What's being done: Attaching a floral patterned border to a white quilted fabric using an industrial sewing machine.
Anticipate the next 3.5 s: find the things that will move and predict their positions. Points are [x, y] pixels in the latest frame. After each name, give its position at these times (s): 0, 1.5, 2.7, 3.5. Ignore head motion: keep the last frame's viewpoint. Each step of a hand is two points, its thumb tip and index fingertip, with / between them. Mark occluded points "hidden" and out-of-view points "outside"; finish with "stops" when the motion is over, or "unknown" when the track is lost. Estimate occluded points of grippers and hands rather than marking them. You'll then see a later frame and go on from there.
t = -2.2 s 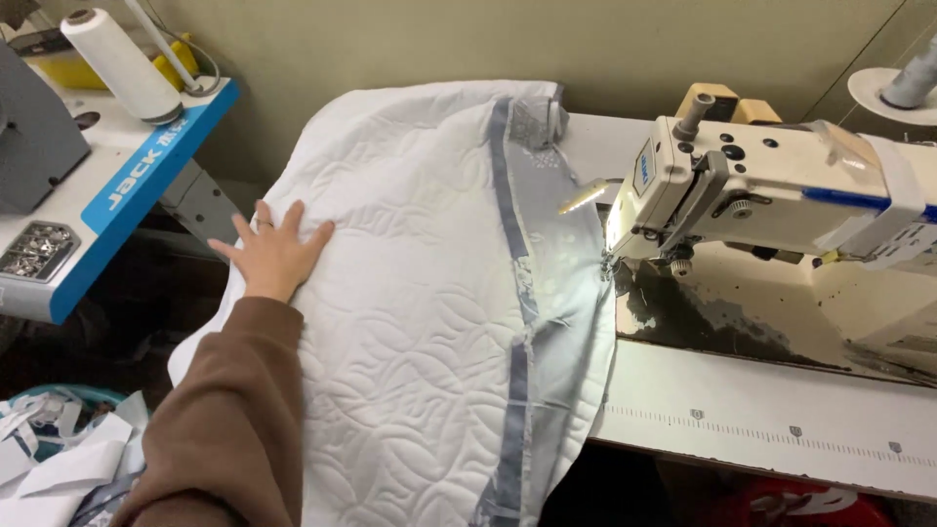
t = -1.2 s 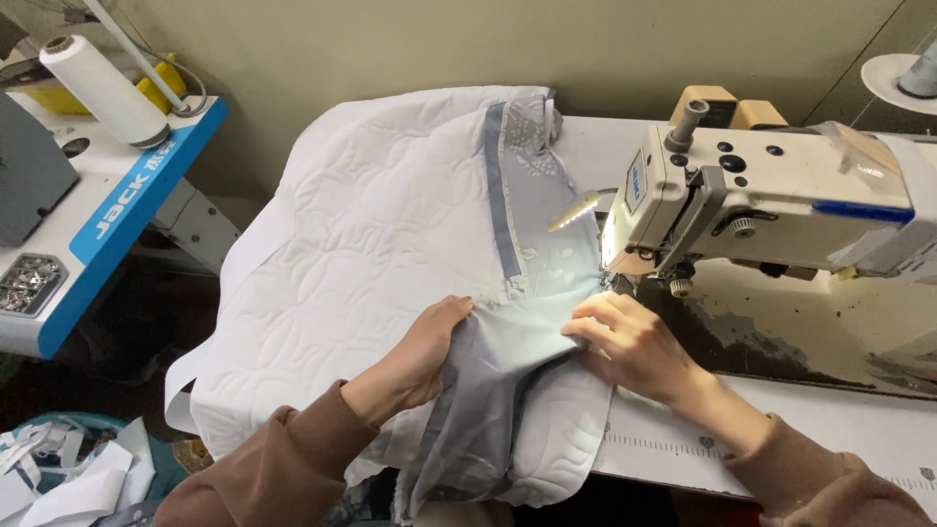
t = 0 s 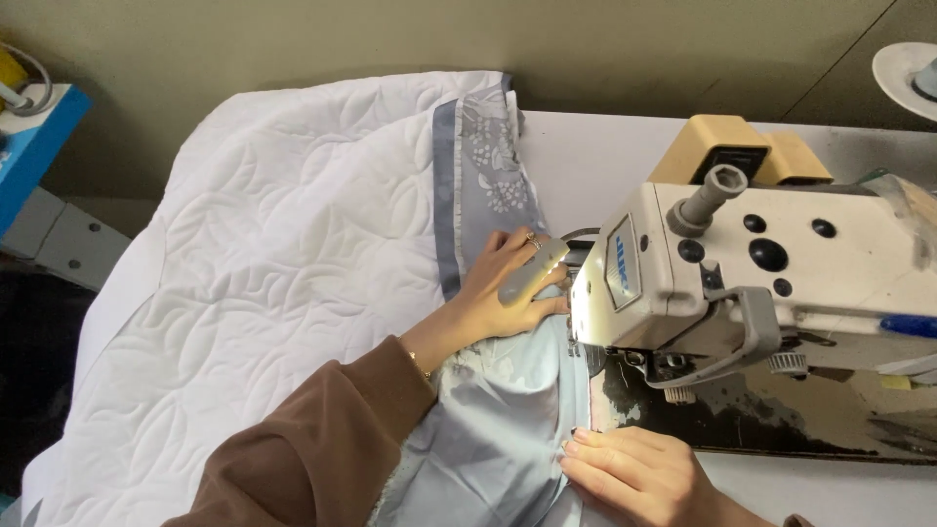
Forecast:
white quilted fabric: [286, 271] [295, 273] [270, 295] [274, 298]
left hand: [570, 306]/[553, 286] [576, 316]/[559, 287] [570, 307]/[571, 258] [565, 233]/[553, 219]
right hand: [582, 481]/[567, 463] [573, 488]/[572, 471] [570, 485]/[558, 479] [574, 430]/[567, 420]

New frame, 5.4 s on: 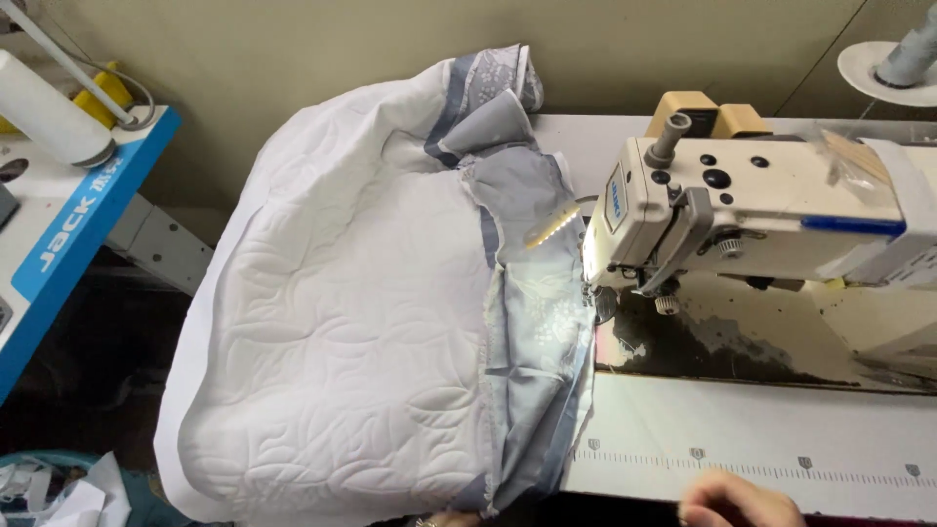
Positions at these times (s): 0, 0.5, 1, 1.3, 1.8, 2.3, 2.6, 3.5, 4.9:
white quilted fabric: hidden [355, 337] [349, 345] [349, 345] [348, 314] [346, 276] [349, 256] [347, 244] [348, 348]
gray-blue floral border: hidden [541, 328] [505, 367] [513, 352] [538, 329] [541, 324] [543, 325] [544, 303] [524, 363]

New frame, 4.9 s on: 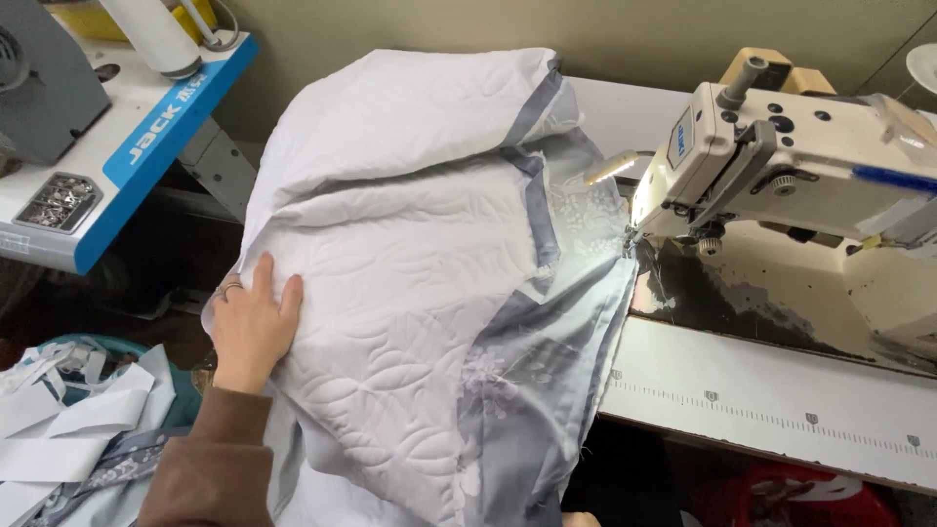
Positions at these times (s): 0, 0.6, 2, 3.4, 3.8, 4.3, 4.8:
gray-blue floral border: [556, 307] [556, 335] [542, 355] [534, 352] [531, 356] [527, 356] [525, 363]
left hand: [297, 283]/[268, 265] [519, 509]/[507, 475] outside/[458, 526] outside/[449, 511] outside/[457, 518] outside/[456, 522] outside
right hand: [536, 518]/[546, 510] [588, 388]/[603, 395] [583, 411]/[581, 406] [571, 429]/[574, 428] [551, 474]/[552, 473] [566, 458]/[559, 458] [547, 468]/[544, 463]

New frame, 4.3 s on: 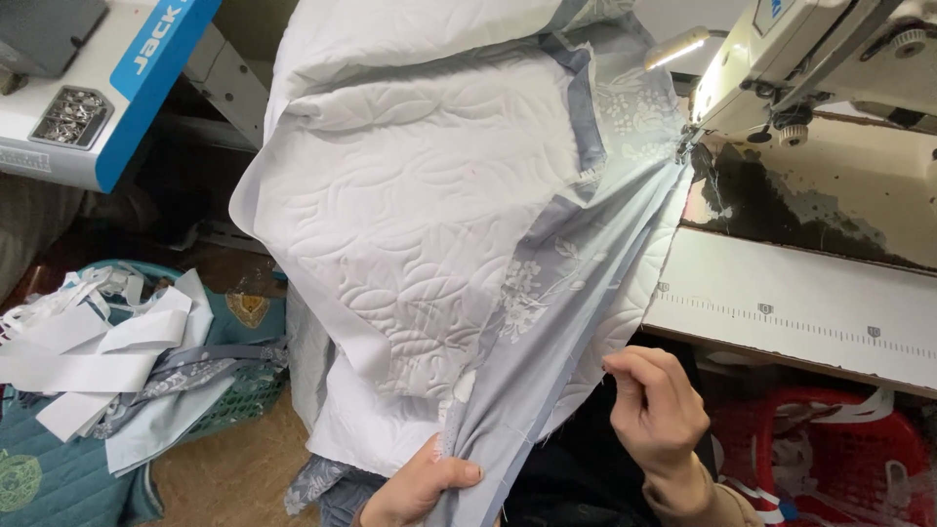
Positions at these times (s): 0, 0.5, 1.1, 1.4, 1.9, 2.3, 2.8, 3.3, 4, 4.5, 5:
gray-blue floral border: [567, 271] [565, 279] [566, 281] [565, 285] [563, 291] [560, 293] [553, 304] [545, 323] [533, 348] [522, 360] [515, 371]
left hand: [480, 470]/[497, 426] [484, 470]/[500, 433] [485, 473]/[505, 437] [484, 474]/[505, 439] [490, 480]/[504, 440] [483, 481]/[503, 447] [476, 488]/[496, 457] outside/[482, 510] outside/[456, 508] outside/[442, 511] outside/[436, 513]
right hand: [621, 360]/[613, 361] [600, 370]/[596, 366] [593, 374]/[591, 370] [632, 387]/[621, 394] [568, 420]/[574, 423] [592, 448]/[595, 430] [564, 448]/[561, 451] [528, 471]/[518, 441] outside outside outside

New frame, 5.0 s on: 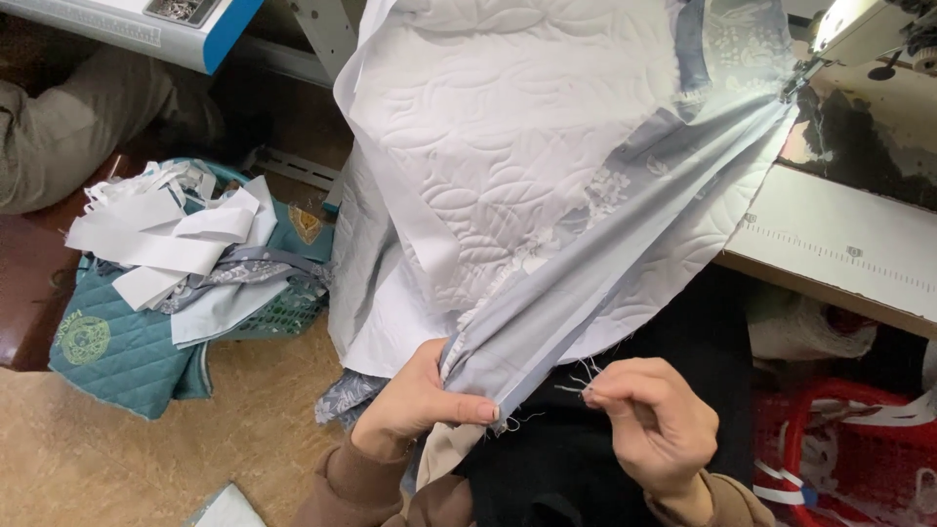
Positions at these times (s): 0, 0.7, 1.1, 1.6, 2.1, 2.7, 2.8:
gray-blue floral border: [622, 227] [619, 236] [625, 241] [623, 241] [633, 236] [653, 210] [659, 194]
left hand: [501, 412]/[517, 359] [485, 371]/[490, 350] [478, 387]/[484, 368] [477, 398]/[508, 356] [477, 410]/[516, 370] [478, 422]/[528, 382] [479, 420]/[527, 382]
right hand: [594, 384]/[592, 392] [610, 392]/[609, 405] [535, 382]/[541, 381] [558, 319]/[556, 324] [546, 319]/[546, 321] [572, 286]/[571, 294] [587, 260]/[591, 271]

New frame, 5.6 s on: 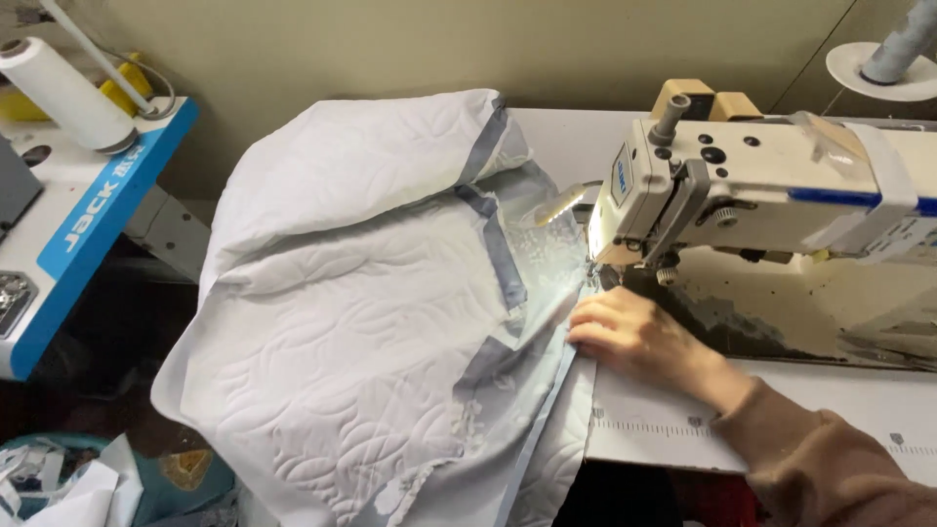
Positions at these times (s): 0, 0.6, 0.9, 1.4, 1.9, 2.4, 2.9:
white quilted fabric: [359, 300] [383, 213] [384, 203] [380, 204] [380, 198] [373, 209] [391, 183]
gray-blue floral border: [530, 322] [537, 304] [542, 301] [542, 299] [543, 290] [541, 305] [542, 272]
left hand: [267, 526]/outside [561, 250]/[566, 206] [583, 254]/[576, 235] [585, 245]/[573, 238] [583, 224]/[577, 200] [582, 240]/[570, 230] [582, 191]/[567, 187]
right hand: [576, 342]/[570, 336] [579, 341]/[590, 333] [599, 351]/[589, 351] [593, 356]/[587, 348] [596, 345]/[576, 339] [590, 388]/[586, 383] [605, 322]/[590, 317]

